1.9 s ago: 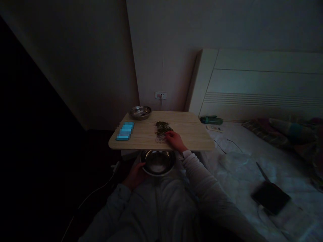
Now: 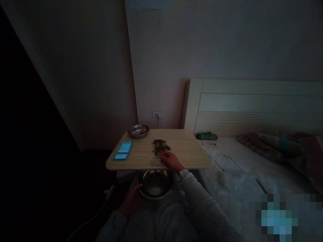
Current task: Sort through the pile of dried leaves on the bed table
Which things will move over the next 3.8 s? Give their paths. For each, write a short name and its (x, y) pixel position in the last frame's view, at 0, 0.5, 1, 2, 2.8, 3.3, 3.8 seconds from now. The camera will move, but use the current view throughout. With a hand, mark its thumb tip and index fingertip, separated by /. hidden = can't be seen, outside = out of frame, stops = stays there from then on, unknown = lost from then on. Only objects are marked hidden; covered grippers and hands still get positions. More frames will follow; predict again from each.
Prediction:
clear plastic scraper: (156, 161) (155, 161) (156, 161) (156, 161) (156, 161) (157, 160) (163, 150)
right hand: (162, 159)/(158, 157) (162, 159)/(158, 157) (162, 160)/(158, 157) (161, 160)/(158, 158) (162, 161)/(158, 158) (162, 161)/(158, 158) (166, 151)/(164, 148)

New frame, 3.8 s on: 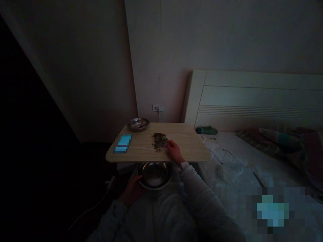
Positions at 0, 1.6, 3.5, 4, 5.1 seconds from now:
clear plastic scraper: (164, 143) (158, 150) (158, 150) (157, 153) (158, 153)
right hand: (166, 145)/(164, 142) (164, 149)/(160, 146) (163, 150)/(160, 147) stops

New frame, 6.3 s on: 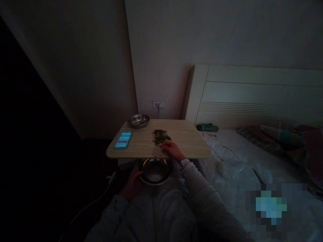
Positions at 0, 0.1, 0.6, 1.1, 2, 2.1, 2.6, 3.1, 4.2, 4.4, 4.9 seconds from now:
right hand: (163, 149)/(160, 148) (163, 149)/(160, 148) (163, 148)/(160, 148) (165, 144)/(162, 142) (164, 147)/(161, 145) (164, 147)/(161, 145) (163, 148)/(160, 147) (163, 148)/(160, 147) (164, 146)/(161, 146) stops

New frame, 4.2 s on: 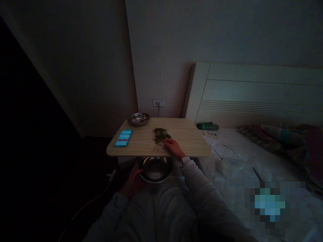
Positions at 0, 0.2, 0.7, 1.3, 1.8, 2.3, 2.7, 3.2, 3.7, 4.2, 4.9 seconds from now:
clear plastic scraper: (159, 147) (161, 143) (160, 144) (159, 146) (157, 149) (158, 149) (158, 148) (157, 149) (158, 145) (156, 138) (170, 133)
right hand: (164, 145)/(161, 144) (165, 143)/(162, 142) (165, 144)/(162, 142) (164, 145)/(161, 144) (163, 146)/(160, 145) (164, 146)/(160, 145) (164, 146)/(161, 146) (163, 147)/(160, 147) (163, 144)/(160, 142) (160, 138)/(158, 136) (172, 134)/(171, 131)

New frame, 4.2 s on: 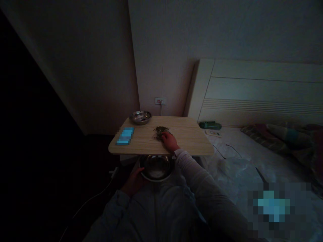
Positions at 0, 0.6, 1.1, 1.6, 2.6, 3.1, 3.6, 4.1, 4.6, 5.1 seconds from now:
clear plastic scraper: (158, 136) (172, 132) (170, 136) (166, 136) (164, 140) (175, 143) (169, 148) (168, 148) (165, 148) (160, 147)
right hand: (162, 137)/(160, 135) (174, 132)/(173, 130) (173, 136)/(172, 134) (170, 138)/(168, 136) (168, 140)/(165, 138) (181, 144)/(179, 142) (175, 148)/(172, 147) (173, 148)/(170, 146) (170, 147)/(168, 145) (165, 148)/(162, 145)

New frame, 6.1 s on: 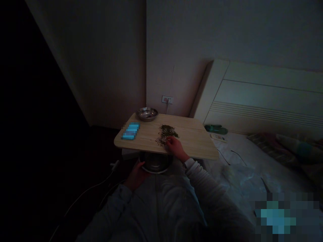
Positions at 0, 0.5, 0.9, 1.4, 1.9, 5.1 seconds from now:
clear plastic scraper: (163, 141) (159, 143) (155, 147) (146, 135) (150, 150) (172, 137)
right hand: (166, 142)/(164, 140) (163, 144)/(162, 142) (162, 148)/(159, 145) (153, 134)/(151, 133) (157, 152)/(153, 150) (176, 136)/(174, 135)

